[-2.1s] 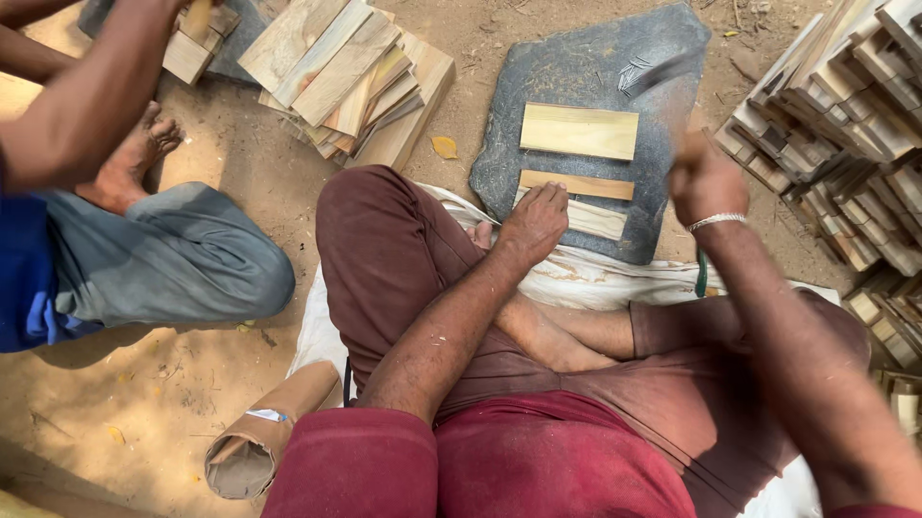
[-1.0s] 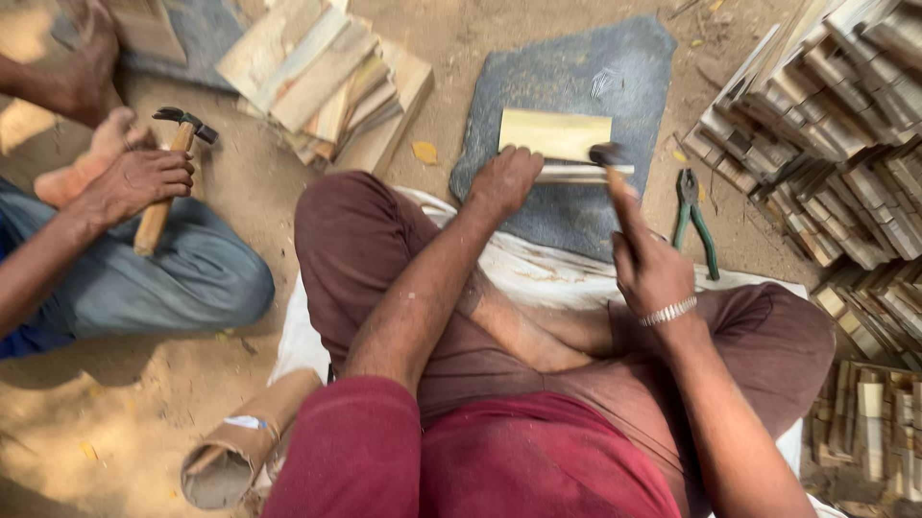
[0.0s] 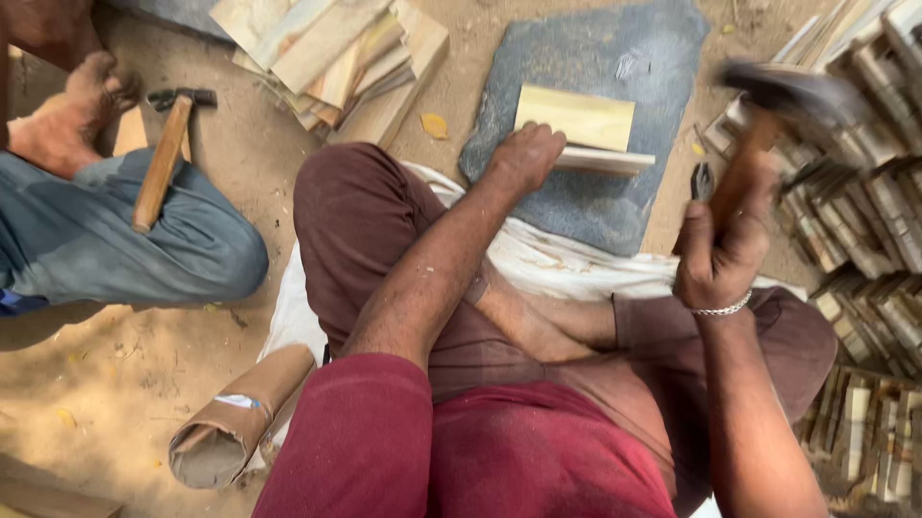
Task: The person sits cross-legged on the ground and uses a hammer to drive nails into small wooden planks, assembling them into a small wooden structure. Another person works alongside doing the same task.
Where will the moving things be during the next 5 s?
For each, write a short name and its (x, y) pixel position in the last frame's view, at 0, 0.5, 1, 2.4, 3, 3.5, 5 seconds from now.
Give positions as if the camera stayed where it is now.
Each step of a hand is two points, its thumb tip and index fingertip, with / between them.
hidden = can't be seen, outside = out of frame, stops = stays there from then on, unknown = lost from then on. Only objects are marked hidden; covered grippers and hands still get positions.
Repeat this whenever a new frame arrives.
claw hammer with wooden handle: (746, 161) (650, 197) (647, 218) (649, 227) (786, 231) (713, 255) (639, 222)
narrow orange-brown wood strip: (594, 165) (591, 174) (582, 170) (581, 177) (602, 167) (596, 175) (572, 176)
whitish wooden plank: (596, 155) (591, 163) (579, 194) (579, 154) (593, 181) hidden hidden
left hand: (537, 158)/(551, 150) (540, 162)/(555, 150) (544, 193)/(558, 161) (593, 169)/(586, 156) (568, 166)/(572, 156) (548, 182)/(547, 169) (589, 119)/(596, 114)
right hand: (682, 204)/(726, 151) (642, 240)/(669, 182) (638, 251)/(658, 202) (630, 261)/(678, 207) (703, 283)/(796, 261) (665, 272)/(732, 251) (620, 264)/(659, 216)

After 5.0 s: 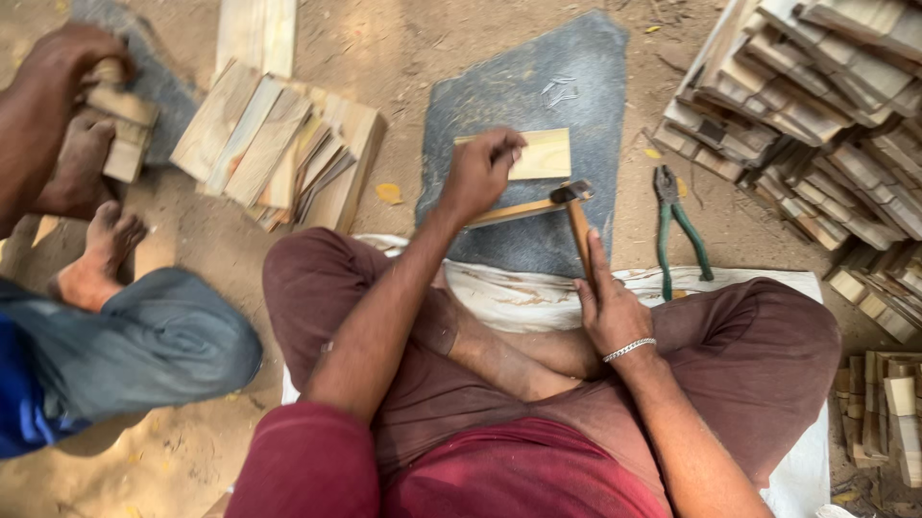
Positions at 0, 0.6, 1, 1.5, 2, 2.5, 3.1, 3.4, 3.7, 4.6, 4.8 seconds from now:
claw hammer with wooden handle: (582, 242) (583, 245) (584, 243) (606, 245) (572, 234) (716, 262) (584, 239) (575, 207) (562, 217) (580, 194) (582, 195)
wide pale yellow plank: (527, 154) (527, 154) (527, 154) (527, 154) (527, 154) (527, 154) (527, 154) (527, 154) (527, 154) (523, 181) (526, 181)
narrow orange-brown wood strip: (511, 211) (537, 208) (539, 205) (547, 198) (538, 200) (545, 197) (538, 214) (529, 204) (526, 204) (524, 221) (525, 219)
whitish wooden plank: hidden hidden hidden hidden hidden hidden (544, 233) (534, 228) (531, 229) (524, 244) (524, 244)
left hand: (511, 157)/(517, 151) (527, 202)/(524, 203) (528, 202)/(526, 206) (525, 206)/(524, 205) (524, 199)/(523, 199) (525, 208)/(522, 188) (518, 209)/(521, 180) (522, 237)/(516, 207) (522, 238)/(516, 209) (497, 222)/(481, 191) (499, 219)/(480, 192)
right hand: (577, 286)/(598, 233) (576, 285)/(598, 233) (577, 282)/(603, 231) (581, 278)/(602, 232) (586, 282)/(597, 231) (643, 287)/(701, 249) (581, 271)/(593, 219) (571, 254)/(590, 203) (556, 254)/(572, 207) (559, 228)/(583, 211) (563, 234)/(586, 209)

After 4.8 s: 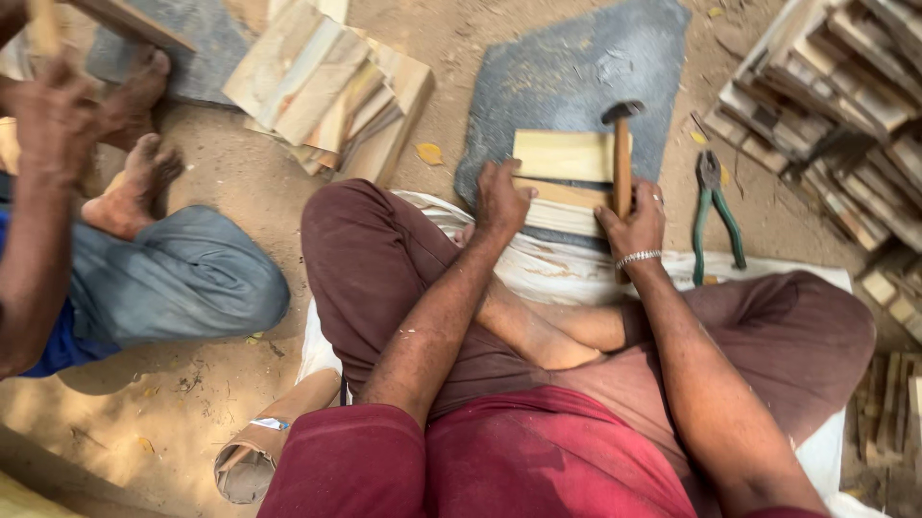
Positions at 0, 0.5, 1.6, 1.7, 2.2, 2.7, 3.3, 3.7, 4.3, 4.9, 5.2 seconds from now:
claw hammer with wooden handle: (622, 173) (622, 177) (684, 57) (651, 114) (691, 199) (665, 155) (621, 168) (738, 175) (631, 153) (656, 262) (730, 266)
wide pale yellow plank: (565, 155) (564, 156) (563, 148) (561, 152) (576, 167) (587, 139) (579, 126) (585, 129) (578, 119) (590, 137) (647, 150)
narrow orange-brown wood strip: (560, 193) (560, 194) (572, 189) (569, 193) (584, 180) (586, 151) (582, 137) (585, 140) (579, 131) (587, 155) (640, 167)
whitish wooden plank: (558, 217) (559, 218) (574, 216) (573, 219) (588, 196) (583, 160) (579, 147) (582, 151) (576, 139) (583, 167) (627, 187)
left hand: (534, 191)/(518, 162) (533, 193)/(516, 170) (550, 222)/(558, 181) (550, 226)/(559, 179) (530, 200)/(548, 167) (528, 155)/(536, 145) (529, 147)/(539, 138) (529, 147)/(539, 134) (532, 144)/(542, 127) (552, 144)/(559, 135) (623, 153)/(631, 141)
right hand: (598, 210)/(625, 187) (597, 210)/(623, 189) (674, 100)/(679, 97) (674, 140)/(681, 133) (657, 204)/(658, 205) (652, 200)/(686, 132) (648, 219)/(651, 151) (712, 238)/(708, 213) (653, 218)/(662, 156) (646, 285)/(689, 235) (697, 295)/(763, 248)

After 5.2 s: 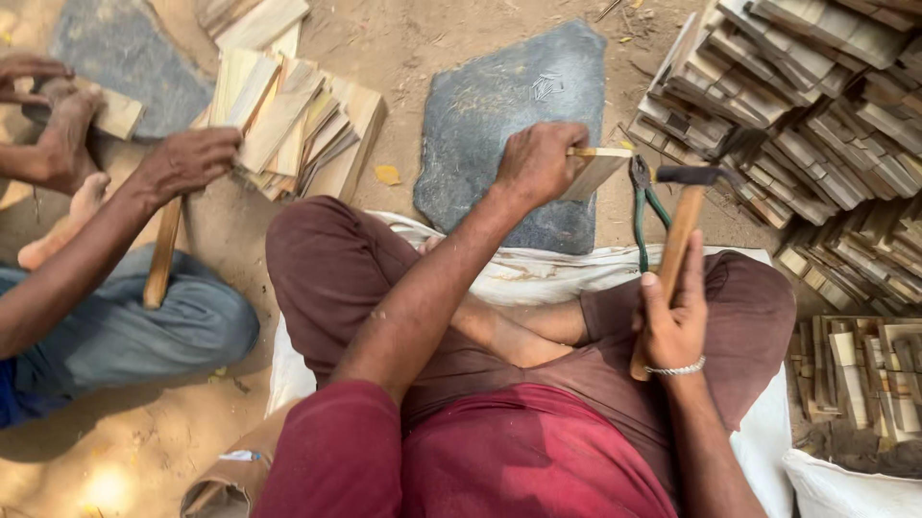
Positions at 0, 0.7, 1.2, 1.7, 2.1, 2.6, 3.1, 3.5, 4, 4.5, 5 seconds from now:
claw hammer with wooden handle: (674, 252) (640, 212) (730, 235) (625, 213) (569, 192) (589, 310) stops
wide pale yellow plank: (594, 152) (598, 158) (554, 169) (517, 159) (499, 149) (527, 156) (736, 303) outside outside hidden hidden
narrow orange-brown wood strip: (591, 171) (594, 178) (553, 186) (527, 187) (513, 174) (533, 188) (727, 315) (912, 382) outside hidden hidden
whitish wooden plank: (581, 190) (588, 195) (551, 198) (536, 216) (526, 202) (537, 217) (720, 324) (897, 373) outside hidden hidden
left hand: (575, 160)/(580, 149) (573, 167)/(577, 160) (512, 192)/(508, 178) (493, 206)/(479, 163) (507, 233)/(495, 178) (516, 202)/(501, 152) (594, 242)/(599, 201) (564, 224)/(566, 200) (532, 198)/(531, 174) (327, 140)/(254, 108) (328, 156)/(225, 136)
right hand: (649, 282)/(701, 236) (625, 257)/(653, 198) (685, 282)/(751, 236) (605, 252)/(640, 199) (567, 233)/(579, 185) (575, 294)/(601, 255) (787, 372)/(783, 339) outside outside (604, 192)/(614, 155) (298, 76)/(276, 40)

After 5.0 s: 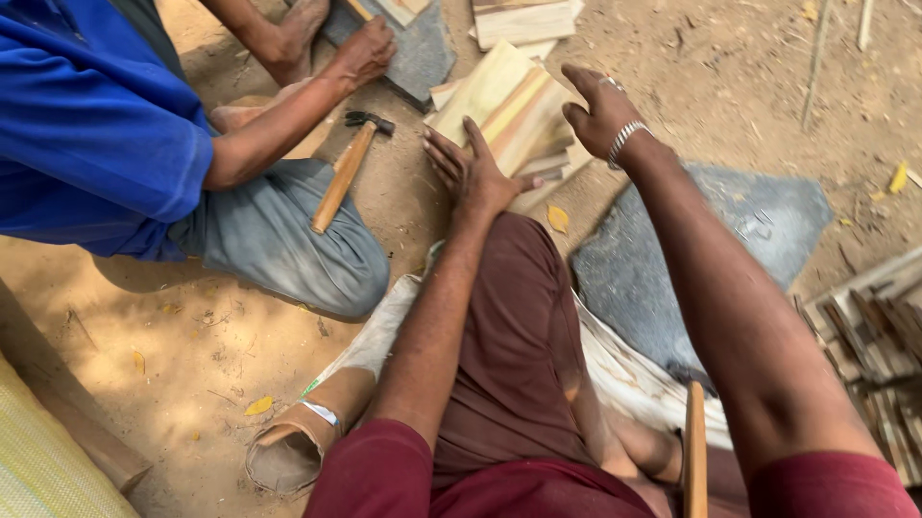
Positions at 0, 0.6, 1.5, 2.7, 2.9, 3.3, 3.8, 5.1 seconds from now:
wide cream grained plank: (478, 94) (496, 80) (693, 251) (683, 248) stops
narrow yellow wood strip: (511, 107) (513, 107) (697, 282) (706, 285) (706, 285) (706, 285) (690, 298) (663, 296)
pinkish-brown streaked plank: (533, 129) (533, 137) (678, 302) (691, 306) (699, 316) (692, 327) stops
left hand: (537, 184)/(462, 118) (533, 168)/(469, 100) (641, 316)/(659, 244) (657, 314)/(652, 269) (676, 290)/(664, 253) (660, 302)/(663, 287) (642, 276)/(638, 267) (749, 230)/(753, 224)
right hand: (568, 109)/(569, 67) (548, 92)/(557, 40) (683, 328)/(744, 297) (707, 334)/(742, 313) (718, 358)/(764, 339) (715, 370)/(760, 354) (719, 331)/(744, 311) (739, 342)/(772, 324)

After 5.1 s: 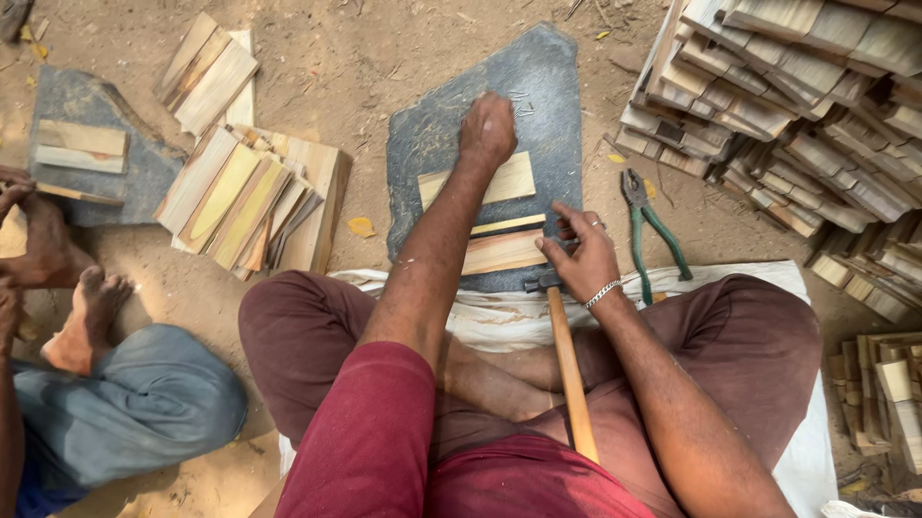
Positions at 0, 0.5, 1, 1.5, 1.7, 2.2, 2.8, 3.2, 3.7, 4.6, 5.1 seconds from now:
claw hammer with wooden handle: (571, 367) (571, 374) (574, 297) (559, 281) (558, 281) (537, 269) (525, 278) (536, 269) (536, 268) (526, 264) (546, 258)
narrow yellow wood strip: (507, 224) (507, 224) (511, 221) (508, 219) (509, 219) (508, 220) (505, 220) (505, 218) (504, 222) (502, 224) (483, 200)
left hand: (508, 127)/(507, 119) (457, 183)/(456, 176) (488, 219)/(487, 219) (483, 222)/(484, 224) (484, 222)/(484, 224) (486, 221)/(487, 223) (482, 224)/(483, 223) (482, 224)/(480, 221) (477, 232)/(472, 205) (476, 232)/(472, 209) (453, 220)/(463, 212)
right hand: (540, 242)/(556, 205) (545, 329)/(565, 268) (561, 309)/(566, 290) (554, 296)/(562, 276) (555, 296)/(563, 283) (540, 287)/(559, 283) (543, 292)/(562, 288) (547, 286)/(568, 285) (535, 286)/(555, 283) (526, 275)/(555, 277) (546, 276)/(567, 286)

